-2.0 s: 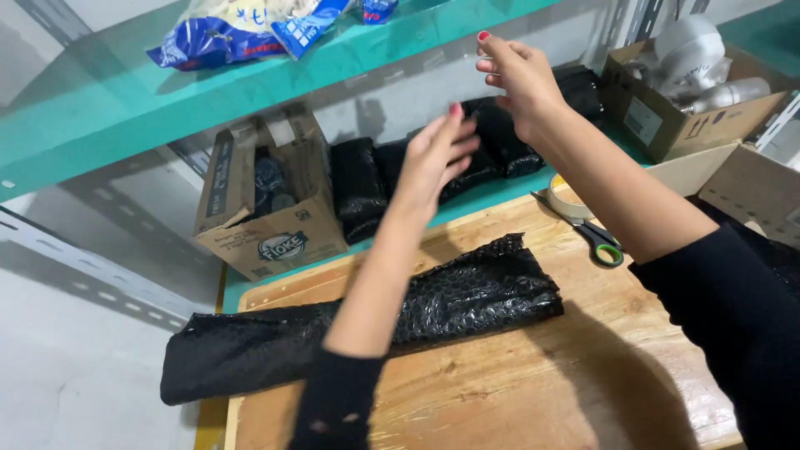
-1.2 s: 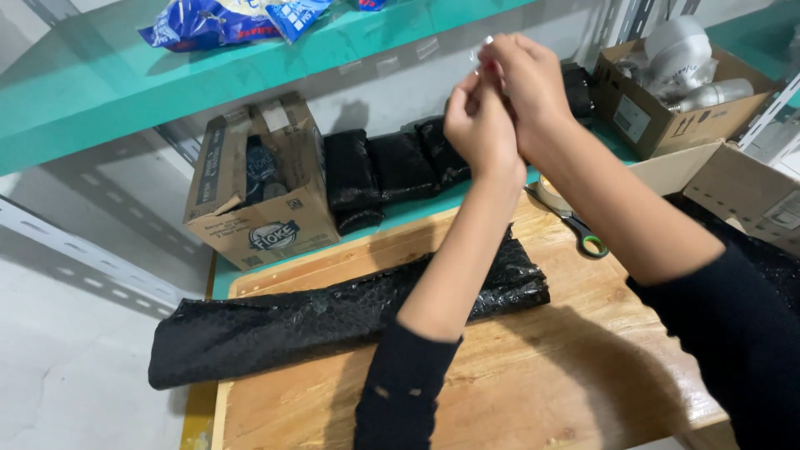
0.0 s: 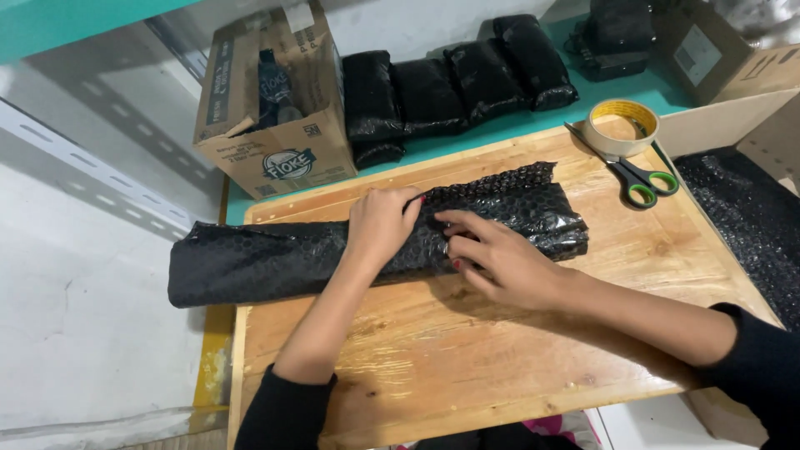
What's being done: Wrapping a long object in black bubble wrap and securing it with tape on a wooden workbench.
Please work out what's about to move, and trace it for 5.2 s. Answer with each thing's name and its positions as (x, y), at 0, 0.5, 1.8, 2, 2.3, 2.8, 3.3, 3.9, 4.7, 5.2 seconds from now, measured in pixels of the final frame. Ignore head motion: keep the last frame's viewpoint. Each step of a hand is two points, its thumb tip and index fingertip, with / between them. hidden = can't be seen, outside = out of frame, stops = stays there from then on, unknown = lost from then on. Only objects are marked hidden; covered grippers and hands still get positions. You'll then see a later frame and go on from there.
long black bubble-wrapped bundle: (378, 244) (372, 264) (371, 264) (371, 264) (376, 260) (385, 254) (388, 252) (390, 265) (367, 272) (363, 274)
small clear tape piece: hidden hidden hidden hidden hidden (503, 314) hidden hidden (465, 233) (471, 231)
left hand: (420, 202)/(426, 200) (425, 246)/(441, 225) (427, 228)/(445, 217) (439, 242)/(460, 234) (455, 249)/(474, 239) (466, 267)/(468, 228) (441, 281)/(456, 241) (471, 289)/(475, 242) (457, 250)/(434, 212) (460, 245)/(433, 210)
right hand: (456, 261)/(457, 261) (471, 315)/(477, 303) (471, 281)/(473, 293) (481, 290)/(466, 286) (521, 287)/(511, 289) (517, 304)/(511, 305) (532, 315)/(519, 313) (533, 324)/(539, 333) (467, 227)/(467, 239) (481, 227)/(471, 241)

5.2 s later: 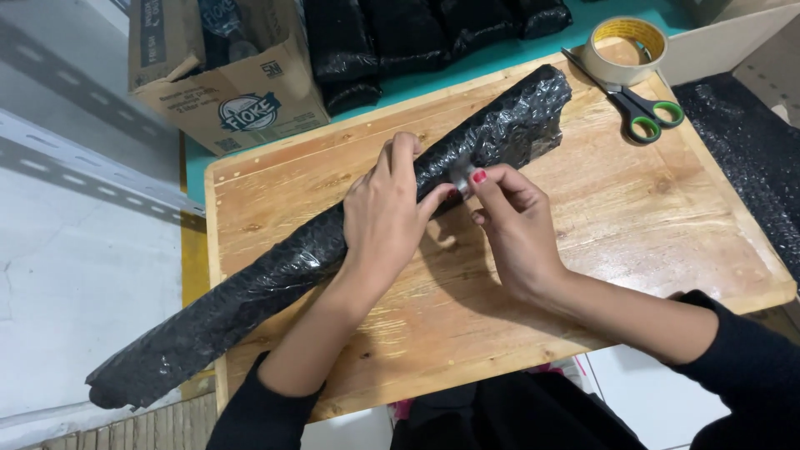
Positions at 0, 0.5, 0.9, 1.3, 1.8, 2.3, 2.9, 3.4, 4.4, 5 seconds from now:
long black bubble-wrapped bundle: (341, 234) (343, 233) (345, 233) (347, 233) (348, 231) (347, 228) (346, 228) (345, 229) (342, 216) (413, 213)
small clear tape piece: (462, 177) (453, 173) (451, 172) (450, 157) (456, 169) (457, 188) (457, 188) (457, 178) hidden hidden
left hand: (449, 195)/(417, 156) (445, 197)/(432, 146) (444, 194)/(442, 151) (450, 197)/(444, 143) (451, 196)/(455, 156) (451, 196)/(444, 145) (458, 187)/(446, 145) (457, 193)/(443, 143) (373, 226)/(373, 179) (485, 273)/(489, 189)
right hand: (474, 173)/(463, 189) (457, 161)/(451, 177) (455, 159)/(450, 178) (450, 155)/(455, 183) (450, 162)/(464, 195) (457, 175)/(457, 189) (457, 184)/(464, 190) (491, 177)/(524, 175) (449, 201)/(454, 138) (495, 215)/(523, 180)

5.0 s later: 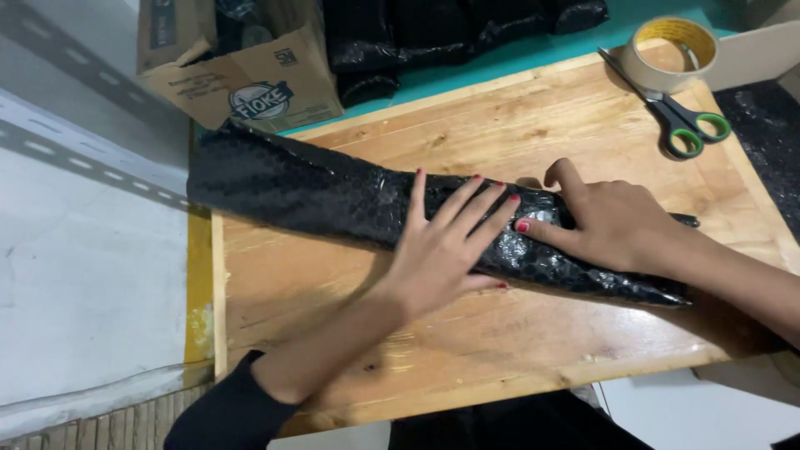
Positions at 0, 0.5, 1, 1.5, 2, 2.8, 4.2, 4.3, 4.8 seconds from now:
long black bubble-wrapped bundle: (431, 217) (460, 213) (452, 216) (448, 203) (446, 201) (439, 181) (450, 197) stops
left hand: (505, 285)/(516, 198) (445, 304)/(493, 241) (473, 330)/(491, 324) (435, 330)/(472, 318) (449, 310)/(466, 309) (440, 307)/(450, 294) (488, 360)/(509, 360) (491, 362)/(508, 362) (488, 368)/(498, 337)
right hand: (520, 225)/(551, 187) (558, 356)/(533, 255) (543, 313)/(518, 293) (542, 318)/(508, 305) (536, 337)/(503, 304) (519, 321)/(508, 291) (546, 336)/(537, 341) (540, 345)/(530, 343) (555, 383)/(515, 371)

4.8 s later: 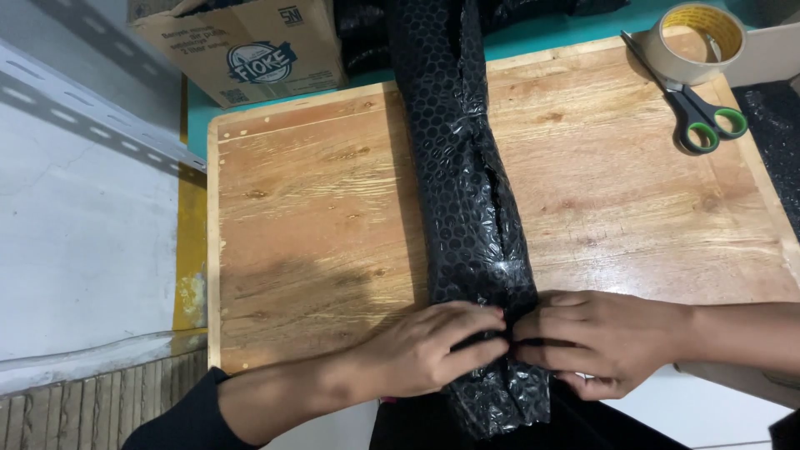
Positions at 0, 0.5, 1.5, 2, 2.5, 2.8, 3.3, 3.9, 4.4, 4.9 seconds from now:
long black bubble-wrapped bundle: (465, 183) (464, 181) (461, 164) (459, 161) (455, 152) (452, 153) (449, 149) stops
left hand: (491, 355)/(503, 324) (492, 361)/(511, 324) (469, 332)/(481, 279) (452, 279)/(422, 292) (435, 254)/(434, 241) (430, 258)/(444, 195) (449, 239)/(438, 253) (431, 211)/(436, 211) (464, 232)/(456, 187) (444, 207)/(444, 214)
right hand: (558, 374)/(518, 359) (549, 361)/(521, 314) (539, 310)/(506, 279) (532, 290)/(526, 280) (528, 257)/(517, 208) (530, 242)/(507, 240) (523, 226)/(514, 198) (529, 214)/(522, 200) (529, 210)/(505, 198) (500, 222)/(506, 177)

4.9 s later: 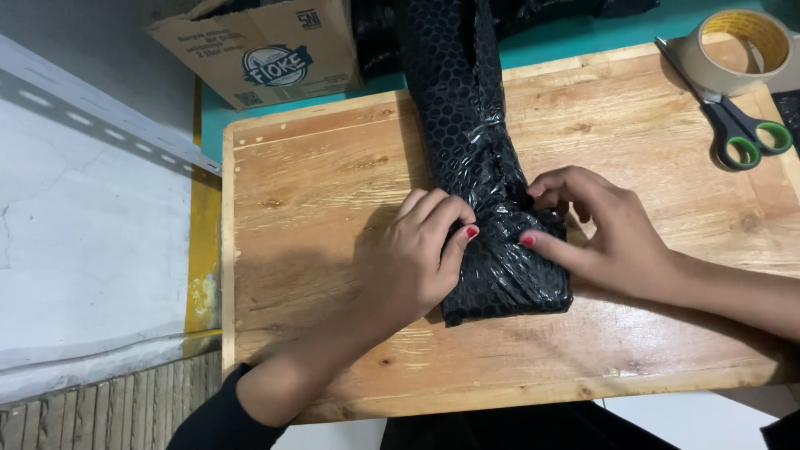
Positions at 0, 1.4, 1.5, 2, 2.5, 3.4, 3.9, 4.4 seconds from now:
left hand: (469, 226)/(468, 233) (470, 218)/(482, 216) (467, 217)/(487, 214) (484, 232)/(494, 229) (506, 283)/(491, 223) (509, 277)/(495, 224) (513, 300)/(494, 235) (550, 365)/(510, 240)
right hand: (526, 241)/(533, 193) (528, 209)/(524, 205) (525, 210)/(521, 208) (520, 212)/(516, 208) (562, 104)/(557, 109) outside unknown

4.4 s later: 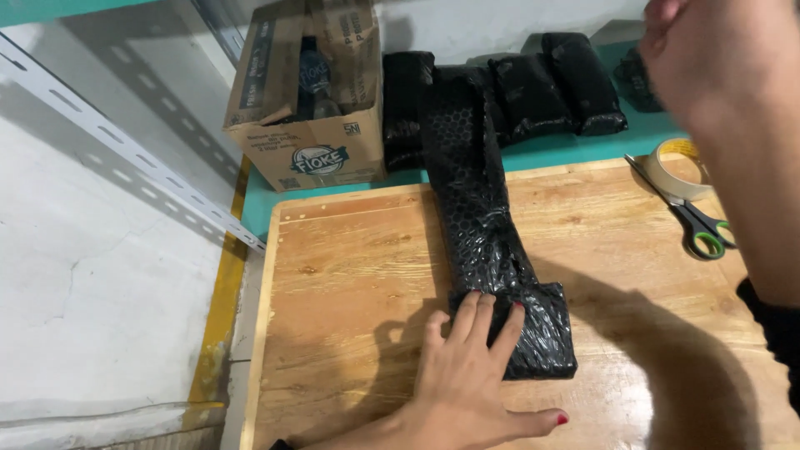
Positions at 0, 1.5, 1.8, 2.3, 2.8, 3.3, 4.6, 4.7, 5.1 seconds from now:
left hand: (561, 420)/(517, 306) (571, 420)/(519, 304) (572, 420)/(521, 304) (569, 414)/(519, 307) (565, 417)/(523, 305) (567, 404)/(509, 313) (546, 377)/(486, 293) (543, 384)/(503, 289) (509, 354)/(483, 279)
right hand: outside (494, 286)/(510, 289) (490, 290)/(509, 290) (490, 292)/(508, 289) (518, 281)/(520, 258) (541, 414)/(493, 317) (548, 369)/(530, 298) (547, 385)/(523, 313) (575, 349)/(551, 275)

